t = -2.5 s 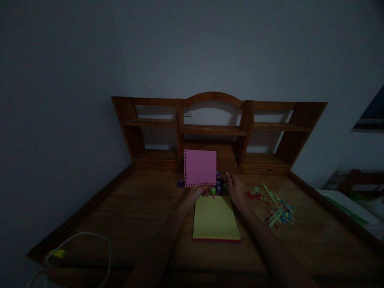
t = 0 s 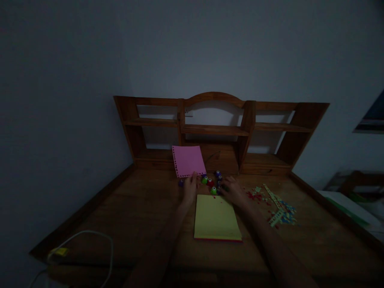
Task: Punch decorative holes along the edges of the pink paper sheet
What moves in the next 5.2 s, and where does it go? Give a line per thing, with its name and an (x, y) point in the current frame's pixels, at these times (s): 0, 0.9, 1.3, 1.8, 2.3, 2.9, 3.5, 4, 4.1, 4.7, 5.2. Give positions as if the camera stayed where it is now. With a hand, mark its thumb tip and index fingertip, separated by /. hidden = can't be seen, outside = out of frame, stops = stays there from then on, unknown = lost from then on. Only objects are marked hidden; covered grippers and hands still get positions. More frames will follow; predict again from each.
pink paper sheet: (188, 161) (199, 162) (201, 162) (202, 161) (204, 161) (205, 161) (202, 162) (209, 163) stops
purple craft punch: (220, 190) (224, 177) (221, 179) (219, 180) (218, 183) (216, 183) (217, 182) (216, 183) stops
left hand: (196, 172)/(200, 179) (207, 178)/(206, 180) (208, 179)/(207, 180) (206, 177)/(204, 184) (207, 177)/(204, 184) (208, 178)/(207, 180) (209, 178)/(207, 182) (211, 180)/(210, 184) stops
right hand: (220, 189)/(220, 186) (222, 179)/(223, 174) (220, 180)/(218, 176) (219, 182)/(217, 177) (215, 188)/(216, 179) (215, 188)/(215, 180) (216, 186)/(215, 178) (216, 186)/(215, 182) stops

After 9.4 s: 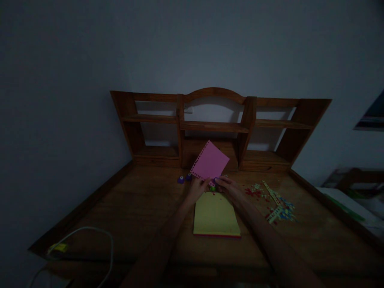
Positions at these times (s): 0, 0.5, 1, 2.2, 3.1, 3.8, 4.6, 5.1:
purple craft punch: (215, 182) (215, 183) (215, 183) (215, 183) (216, 186) (221, 182) (227, 178) (226, 177)

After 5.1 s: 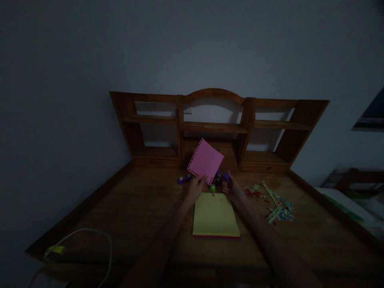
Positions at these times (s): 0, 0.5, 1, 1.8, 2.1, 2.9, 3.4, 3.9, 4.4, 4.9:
pink paper sheet: (206, 161) (197, 158) (187, 159) (178, 159) (164, 162) (196, 162) (199, 165) (188, 156) (182, 156) (197, 162)
purple craft punch: (226, 178) (223, 182) (220, 185) (217, 189) stops
purple craft punch: hidden hidden (203, 172) (203, 172) (203, 172) hidden hidden (205, 170) (203, 168) (221, 174)
left hand: (208, 176)/(207, 183) (201, 173)/(201, 183) (200, 170)/(199, 179) (194, 170)/(194, 176) (182, 168)/(185, 173) (207, 177)/(206, 183) (209, 182)/(208, 187) (192, 167)/(195, 177) (188, 166)/(189, 179) (206, 173)/(206, 180)

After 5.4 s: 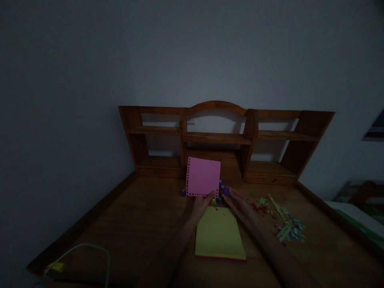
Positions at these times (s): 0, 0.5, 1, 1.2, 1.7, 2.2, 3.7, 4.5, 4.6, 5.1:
pink paper sheet: (203, 177) (204, 178) (206, 180) (204, 181) (206, 179) (206, 180) (210, 182) stops
purple craft punch: (226, 192) (230, 195) (228, 194) (228, 195) (227, 194) (226, 196) (225, 199) stops
left hand: (215, 192)/(213, 193) (216, 193)/(213, 195) (217, 194)/(214, 203) (216, 194)/(213, 203) (218, 195)/(215, 201) (219, 197)/(216, 202) (221, 201)/(218, 206) stops
right hand: (231, 193)/(228, 190) (229, 196)/(227, 189) (230, 193)/(229, 190) (229, 194)/(227, 191) (230, 193)/(226, 192) (228, 194)/(225, 193) (227, 197)/(224, 195) (225, 197)/(223, 197) (224, 198)/(223, 197) (225, 201)/(223, 199)

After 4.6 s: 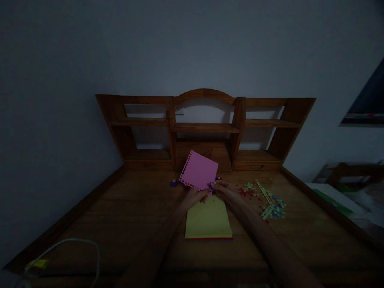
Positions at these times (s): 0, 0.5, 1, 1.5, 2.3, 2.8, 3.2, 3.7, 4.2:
pink paper sheet: (199, 171) (200, 172) (200, 172) (201, 173) (204, 166) (200, 170) (196, 172) (192, 175) (192, 176)

